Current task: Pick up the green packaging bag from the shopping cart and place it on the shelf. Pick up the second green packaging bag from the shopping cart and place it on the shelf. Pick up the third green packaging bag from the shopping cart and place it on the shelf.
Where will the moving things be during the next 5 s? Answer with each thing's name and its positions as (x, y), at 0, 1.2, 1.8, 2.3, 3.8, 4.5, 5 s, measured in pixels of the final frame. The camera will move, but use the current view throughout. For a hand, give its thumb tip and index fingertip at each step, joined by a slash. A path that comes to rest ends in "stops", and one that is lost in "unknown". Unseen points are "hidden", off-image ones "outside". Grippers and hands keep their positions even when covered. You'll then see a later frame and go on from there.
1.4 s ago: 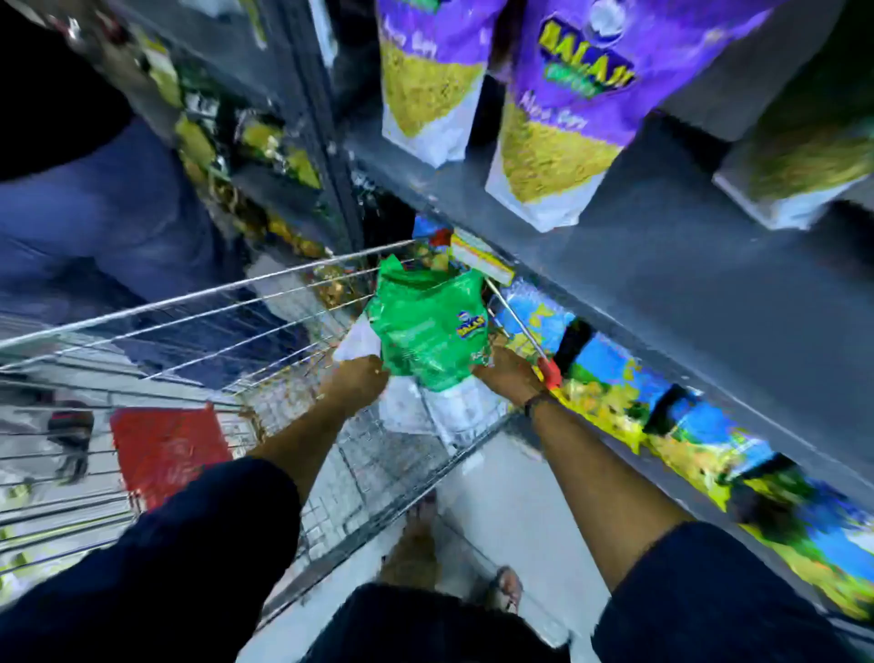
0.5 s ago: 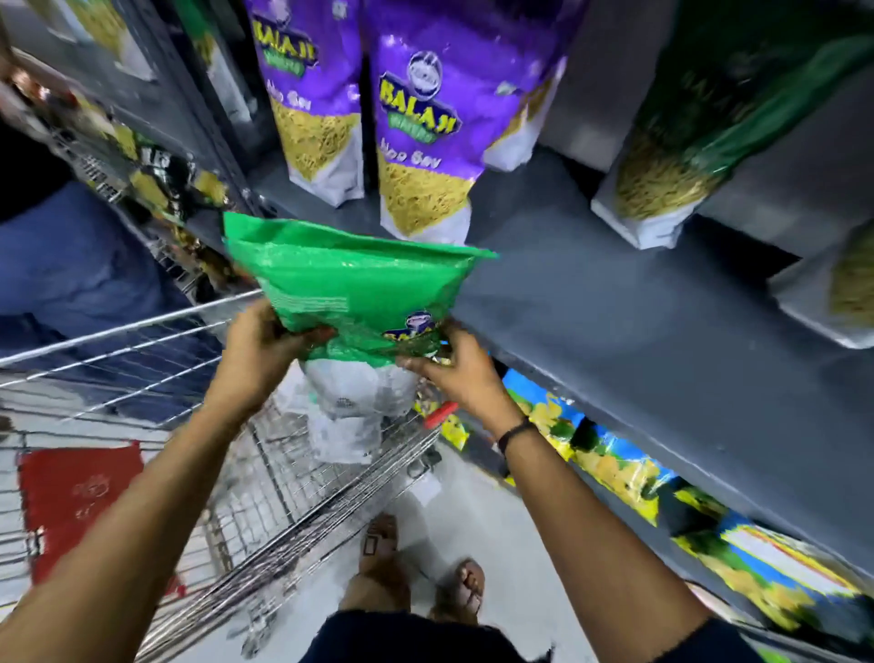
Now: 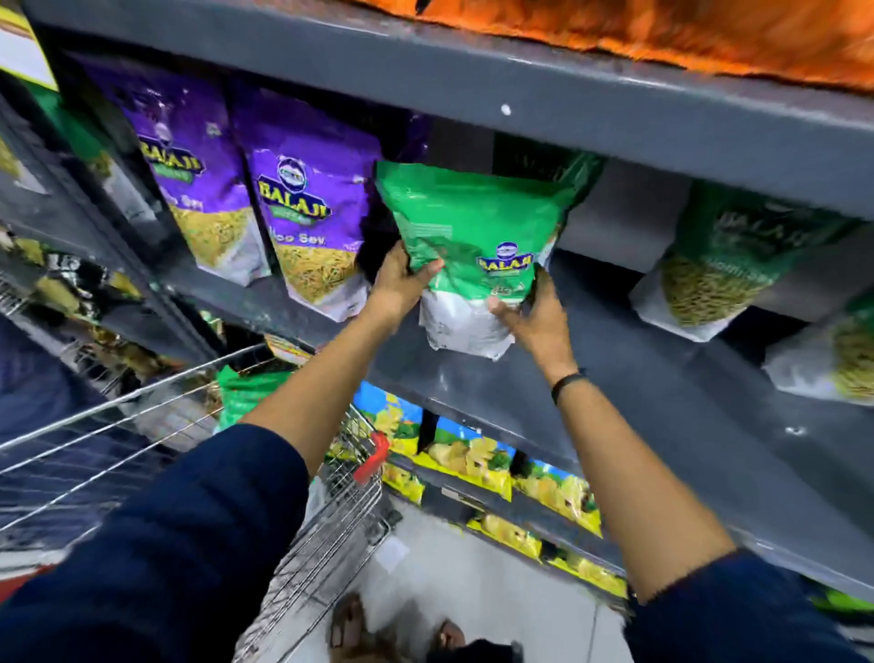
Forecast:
green Balaji Ratlami Sev bag: (471, 257) (469, 275) stops
green Balaji Ratlami Sev bag: (259, 399) (259, 399) (261, 441) (199, 417) (742, 328) (733, 324) (733, 324)
left hand: (440, 271)/(432, 250) (276, 376)/(284, 378) (248, 459)/(243, 465) (174, 423)/(159, 438) (650, 311)/(650, 323) (451, 356)/(467, 358) (190, 439)/(194, 454)
right hand: (487, 299)/(519, 273) (419, 363)/(416, 363) (293, 447)/(317, 436) (271, 416)/(299, 412) (782, 411)/(751, 401) (627, 399)/(618, 391) (278, 437)/(266, 438)

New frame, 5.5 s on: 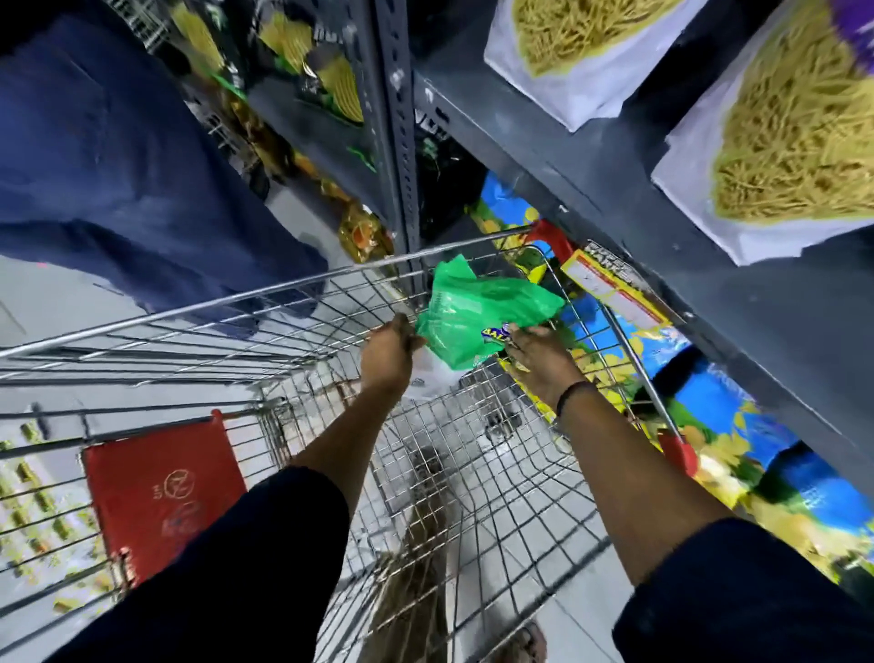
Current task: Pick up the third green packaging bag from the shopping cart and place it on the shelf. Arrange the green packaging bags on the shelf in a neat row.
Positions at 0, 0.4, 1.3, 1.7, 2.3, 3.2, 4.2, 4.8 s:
green Balaji Ratlami Sev bag: (467, 325) (515, 383) hidden outside outside outside outside outside
left hand: (417, 340)/(408, 337) (434, 431)/(430, 462) unknown
right hand: (506, 331)/(509, 334) (601, 441)/(634, 424) unknown

